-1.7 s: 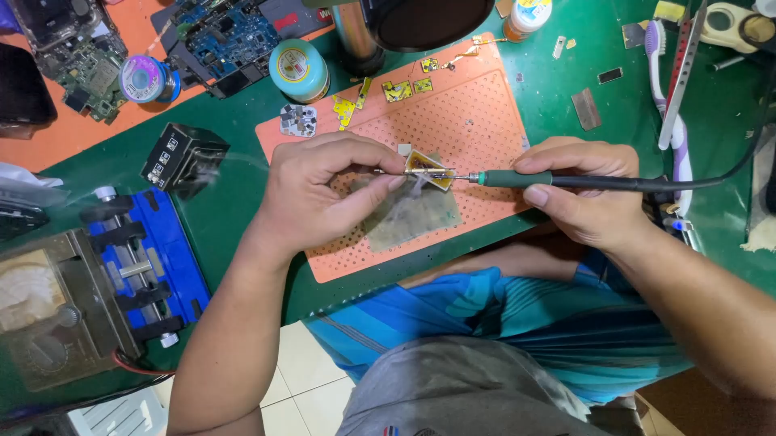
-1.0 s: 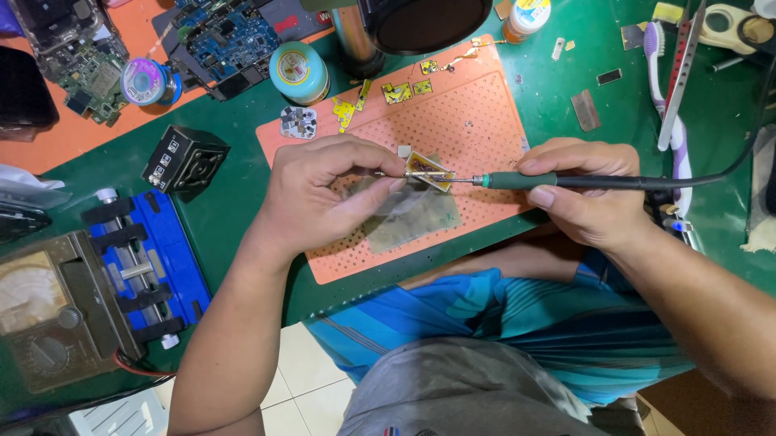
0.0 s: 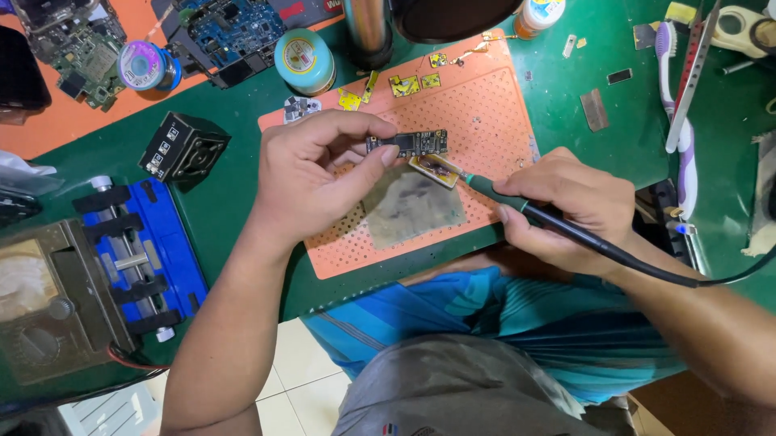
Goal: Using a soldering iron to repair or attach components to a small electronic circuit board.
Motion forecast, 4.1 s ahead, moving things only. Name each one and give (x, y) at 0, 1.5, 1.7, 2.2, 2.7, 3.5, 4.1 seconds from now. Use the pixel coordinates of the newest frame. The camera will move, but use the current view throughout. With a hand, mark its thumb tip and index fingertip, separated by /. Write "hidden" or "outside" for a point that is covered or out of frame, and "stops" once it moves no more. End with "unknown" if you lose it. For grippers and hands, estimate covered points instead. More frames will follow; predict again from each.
soldering iron with green grip: (524, 206) (566, 182) (565, 183) stops
small narrow black circuit board: (407, 143) (414, 160) (416, 164) (419, 169) stops
left hand: (392, 149)/(387, 135) (408, 163)/(402, 154) (411, 167)/(404, 155) (413, 173)/(407, 161) (412, 171)/(407, 163) (414, 176)/(407, 165) (416, 177)/(407, 163)
right hand: (493, 210)/(500, 191) (546, 190)/(542, 168) (541, 194)/(541, 174) (539, 195)/(537, 176) stops

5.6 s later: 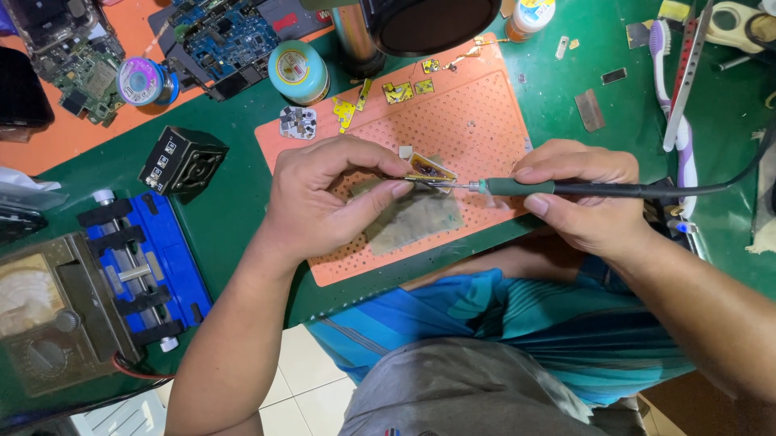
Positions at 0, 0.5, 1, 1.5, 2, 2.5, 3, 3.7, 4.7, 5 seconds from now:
soldering iron with green grip: (552, 188) (552, 186) (548, 190) (512, 205) (526, 198) (563, 183) (562, 179) (556, 183) (550, 186) (521, 201)
small narrow black circuit board: (415, 178) (415, 178) (413, 177) (388, 138) (396, 146) (408, 159) (410, 164) (410, 163) (410, 162) (395, 143)
left hand: (406, 181)/(399, 170) (408, 184)/(397, 171) (407, 184)/(401, 167) (372, 146)/(351, 135) (381, 153)/(361, 136) (394, 163)/(378, 145) (397, 170)/(382, 148) (397, 171)/(384, 152) (396, 169)/(383, 149) (379, 152)/(363, 137)
right hand: (528, 198)/(523, 178) (530, 198)/(528, 179) (522, 201)/(517, 180) (482, 209)/(483, 191) (501, 200)/(497, 181) (542, 194)/(541, 170) (539, 191)/(540, 165) (532, 193)/(531, 172) (526, 193)/(526, 171) (492, 206)/(496, 185)

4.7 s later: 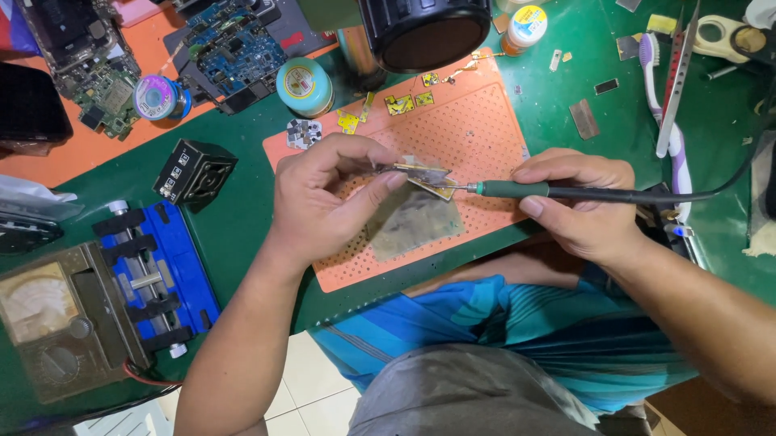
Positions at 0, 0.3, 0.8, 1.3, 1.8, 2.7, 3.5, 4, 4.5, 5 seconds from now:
soldering iron with green grip: (547, 191) (519, 206) (505, 208) (550, 195) (553, 191) (555, 191) (554, 192) (549, 193) (550, 197) (533, 217)
small narrow black circuit board: (412, 170) (397, 152) (403, 157) (409, 161) (410, 169) (413, 173) (416, 175) (414, 175) (414, 176) (391, 152)
left hand: (399, 176)/(386, 158) (383, 161)/(368, 146) (389, 165)/(373, 148) (395, 167)/(381, 152) (398, 173)/(386, 158) (401, 177)/(389, 162) (401, 180)/(391, 164) (402, 180)/(388, 160) (400, 179)/(386, 159) (378, 153)/(358, 126)
right hand: (525, 198)/(523, 178) (491, 211)/(495, 191) (478, 215)/(479, 195) (528, 199)/(527, 181) (529, 200)/(529, 179) (531, 202)/(532, 178) (530, 201)/(530, 180) (523, 203)/(524, 182) (524, 208)/(524, 185) (504, 220)/(506, 202)

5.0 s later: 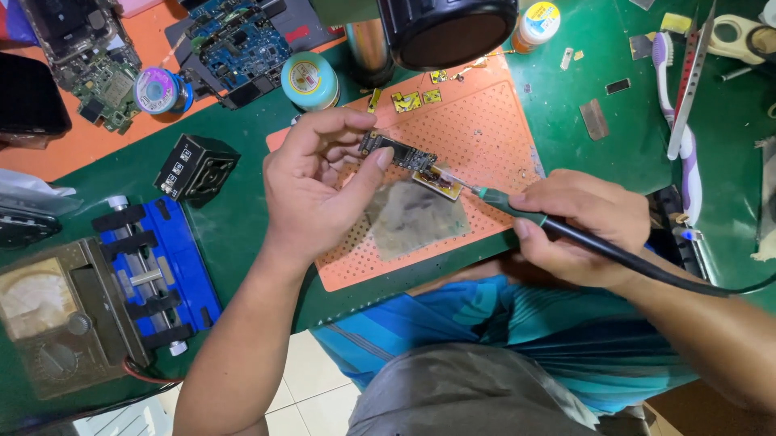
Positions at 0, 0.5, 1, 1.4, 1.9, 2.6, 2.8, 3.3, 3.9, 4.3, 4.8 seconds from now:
soldering iron with green grip: (543, 220) (512, 221) (511, 219) (509, 220) (567, 195) (554, 199) (554, 199) (554, 200) (548, 202) (550, 200) (558, 198)
small narrow black circuit board: (399, 151) (392, 153) (391, 147) (390, 145) (404, 157) (422, 179) (424, 181) (427, 187) (431, 187) (429, 185) (423, 180)
left hand: (386, 152)/(366, 124) (375, 148)/(365, 130) (377, 150)/(365, 126) (380, 153)/(355, 120) (395, 167)/(375, 130) (415, 188)/(411, 166) (415, 189)/(413, 170) (418, 193)/(417, 177) (421, 192)/(419, 176) (421, 192)/(415, 174) (415, 188)/(409, 170)
right hand: (513, 223)/(516, 204) (486, 220)/(480, 209) (490, 222)/(484, 207) (488, 224)/(481, 210) (548, 203)/(541, 182) (531, 211)/(527, 186) (532, 212)/(529, 186) (532, 213)/(527, 187) (526, 216)/(520, 190) (529, 213)/(523, 191) (538, 208)/(531, 186)

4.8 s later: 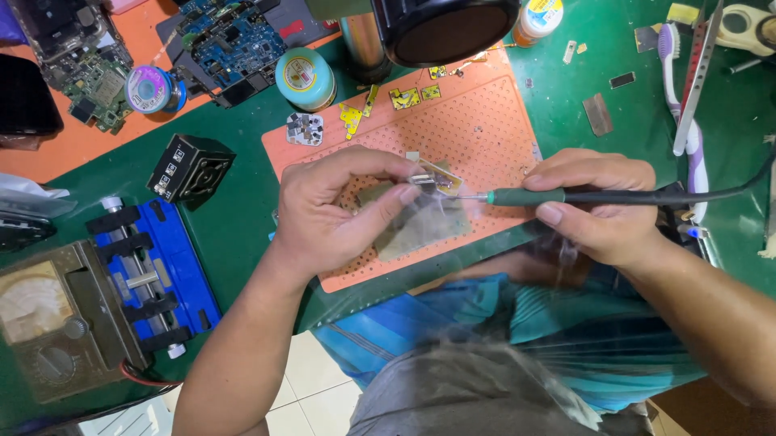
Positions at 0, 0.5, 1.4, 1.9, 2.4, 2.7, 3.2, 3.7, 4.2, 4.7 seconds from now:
soldering iron with green grip: (561, 196) (521, 210) (573, 187) (571, 187) (568, 187) (569, 186) (569, 186) (546, 212) (532, 212) (520, 218)
small narrow black circuit board: (422, 180) (410, 158) (428, 183) (428, 184) (429, 184) (429, 184) (429, 183) (408, 152) (409, 154) (405, 147)
left hand: (413, 188)/(407, 170) (392, 167)/(384, 155) (412, 185)/(415, 181) (411, 187)/(417, 182) (414, 190)/(416, 186) (411, 192)/(419, 183) (416, 187)/(418, 180) (398, 161)/(389, 134) stops
right hand: (540, 208)/(533, 184) (490, 216)/(495, 194) (558, 194)/(545, 176) (554, 192)/(546, 172) (550, 194)/(542, 173) (551, 193)/(542, 173) (552, 192)/(544, 172) (514, 218)/(517, 193) (499, 215)/(502, 196) (495, 223)/(495, 205)

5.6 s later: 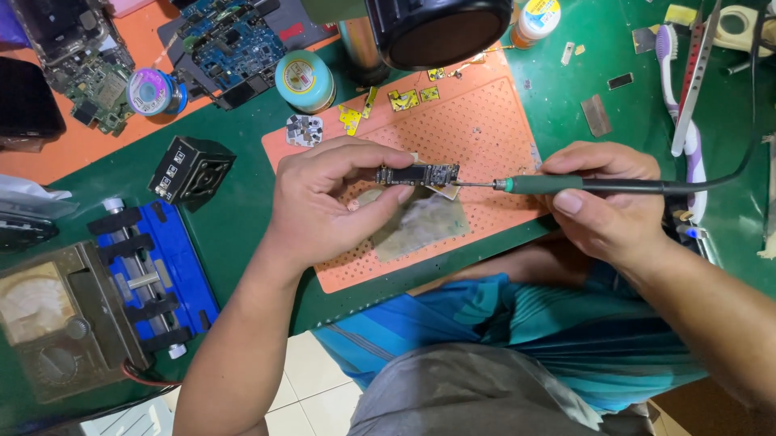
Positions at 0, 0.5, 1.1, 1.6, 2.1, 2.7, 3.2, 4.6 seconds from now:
soldering iron with green grip: (578, 184) (570, 187) (570, 185) (580, 192) (539, 212) (526, 219) (583, 187) (569, 176)
small narrow black circuit board: (417, 176) (418, 181) (420, 182) (398, 152) (396, 150) (399, 152) (411, 167) (431, 182)
left hand: (409, 183)/(404, 162) (411, 187)/(406, 165) (413, 189)/(409, 168) (396, 165)/(381, 143) (389, 163)/(375, 144) (395, 167)/(380, 144) (402, 173)/(402, 162) (405, 186)/(420, 180)
right hand: (559, 198)/(556, 169) (546, 202)/(549, 176) (551, 197)/(547, 173) (587, 188)/(554, 178) (514, 220)/(517, 189) (497, 224)/(506, 201) (570, 194)/(556, 177) (565, 176)/(544, 166)

